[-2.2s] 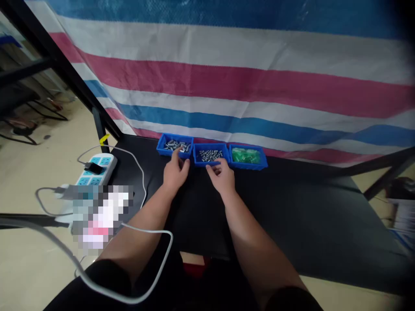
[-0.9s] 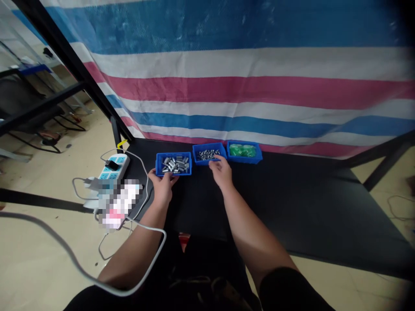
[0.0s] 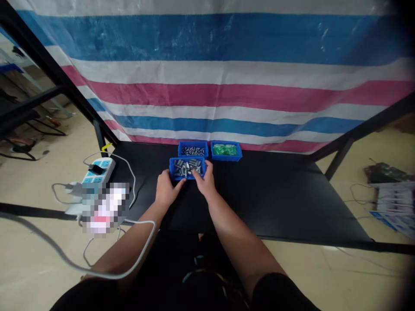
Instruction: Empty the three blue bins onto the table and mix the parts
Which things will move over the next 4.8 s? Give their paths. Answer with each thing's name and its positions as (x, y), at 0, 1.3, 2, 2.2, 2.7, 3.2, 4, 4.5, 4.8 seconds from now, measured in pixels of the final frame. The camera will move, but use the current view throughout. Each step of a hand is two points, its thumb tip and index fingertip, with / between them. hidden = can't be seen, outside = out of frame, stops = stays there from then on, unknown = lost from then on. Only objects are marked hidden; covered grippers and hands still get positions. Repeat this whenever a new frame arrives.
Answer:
blue plastic bin: (187, 168) (192, 168) (195, 169) (196, 169) (213, 165) (224, 167) (196, 183) (154, 153) (154, 146)
bunch of grey metal sleeves: (187, 168) (189, 184) (188, 186) (190, 187) (196, 185) stops
left hand: (184, 180)/(173, 171) (200, 186)/(180, 170) (198, 190)/(179, 170) (199, 193)/(181, 169) (204, 194)/(186, 169) (207, 203)/(191, 170) (180, 180)/(176, 170) (144, 153)/(142, 153) (161, 153)/(148, 143)
right hand: (194, 170)/(204, 161) (196, 176)/(199, 169) (201, 182)/(201, 174) (202, 182)/(202, 173) (225, 173)/(226, 167) (245, 170)/(241, 168) (215, 178)/(210, 172) (215, 172)/(216, 171) (214, 172)/(214, 172)

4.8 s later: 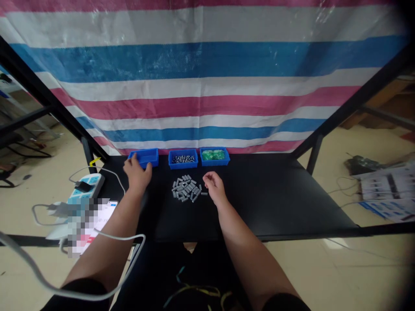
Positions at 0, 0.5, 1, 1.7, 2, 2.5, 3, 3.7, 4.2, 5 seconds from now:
blue plastic bin: (183, 158) (182, 159) (178, 169) (179, 170) (181, 170) (180, 170) (178, 167) (159, 162) (154, 163) (158, 165)
bunch of small silver screws: (184, 159) (182, 160) (179, 169) (180, 179) (180, 183) (180, 189) (180, 187) (187, 179) (179, 182) (178, 184)
left hand: (151, 164)/(138, 154) (173, 163)/(170, 163) (173, 180)/(164, 175) (179, 188)/(168, 172) (179, 189)/(169, 173) (177, 187)/(168, 174) (175, 184)/(163, 173) (161, 175)/(150, 173) (149, 174)/(145, 173) (148, 172)/(148, 171)
right hand: (203, 177)/(204, 177) (183, 202)/(189, 182) (175, 204)/(187, 173) (172, 198)/(187, 169) (173, 197)/(187, 170) (173, 197)/(188, 171) (171, 197)/(186, 172) (196, 178)/(199, 171) (179, 177)/(182, 163) (174, 190)/(173, 174)

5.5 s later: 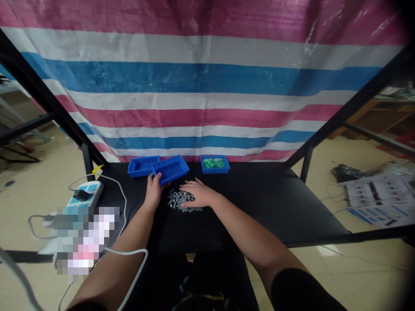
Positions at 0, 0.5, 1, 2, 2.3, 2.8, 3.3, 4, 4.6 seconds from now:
blue plastic bin: (170, 170) (177, 165) (182, 162) (177, 164) stops
blue plastic bin: (215, 164) (215, 164) (215, 164) (229, 184) (221, 225) (240, 216) (227, 193) (226, 186) (251, 174)
bunch of small silver screws: (181, 196) (193, 189) (190, 191) (191, 190) (191, 190) (191, 190) (191, 190) hidden hidden
bunch of green plastic packets: (213, 163) (213, 163) (213, 163) (228, 181) (218, 227) (236, 219) (211, 196) (202, 203) (202, 203)
left hand: (161, 173)/(158, 172) (178, 174)/(162, 160) (181, 170)/(181, 161) (185, 215)/(178, 192) (212, 256)/(206, 211) (222, 244)/(207, 197) (194, 221)/(182, 186) (194, 222)/(185, 189) (193, 220)/(189, 197)
right hand: (181, 207)/(177, 190) (204, 186)/(203, 178) (186, 201)/(189, 180) (233, 194)/(238, 192) (232, 242)/(240, 233) (235, 230)/(228, 210) (220, 207)/(225, 189) (224, 197)/(234, 173) (248, 176)/(266, 170)

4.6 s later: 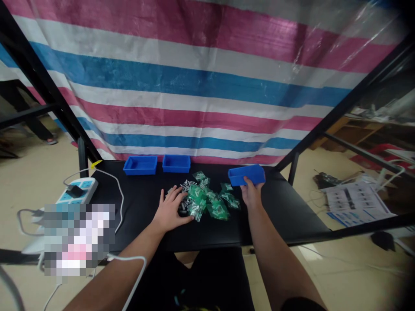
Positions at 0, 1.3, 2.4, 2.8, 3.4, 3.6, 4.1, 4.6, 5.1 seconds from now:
blue plastic bin: (246, 175) (203, 165) stops
left hand: (192, 218)/(188, 195) (191, 215)/(186, 194) (188, 207)/(185, 193) (193, 214)/(186, 190) (190, 209)/(189, 196) (190, 214)/(189, 199) (183, 202)/(180, 196) (171, 193)/(160, 183) (181, 202)/(174, 186)
right hand: (244, 177)/(260, 171) (202, 176)/(202, 169) (218, 208)/(223, 186) (205, 210)/(209, 188) (217, 191)/(219, 190) (215, 195)/(219, 191) (214, 205)/(218, 193) (229, 196)/(229, 192) (207, 191)/(205, 186)

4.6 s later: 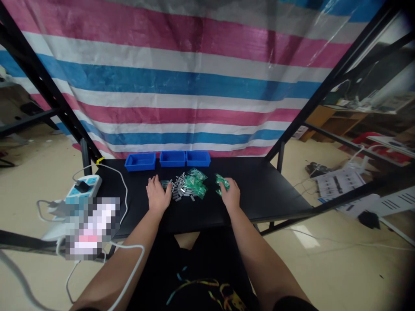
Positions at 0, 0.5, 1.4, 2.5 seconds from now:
bunch of green plastic packets: (196, 184) (196, 184) (193, 183) (186, 180)
left hand: (170, 184)/(159, 175) (179, 190)/(172, 177) (178, 189)/(180, 181) (182, 194)/(180, 184)
right hand: (222, 182)/(222, 180) (202, 178)/(200, 175) (208, 194)/(210, 184) (192, 186)/(195, 174)

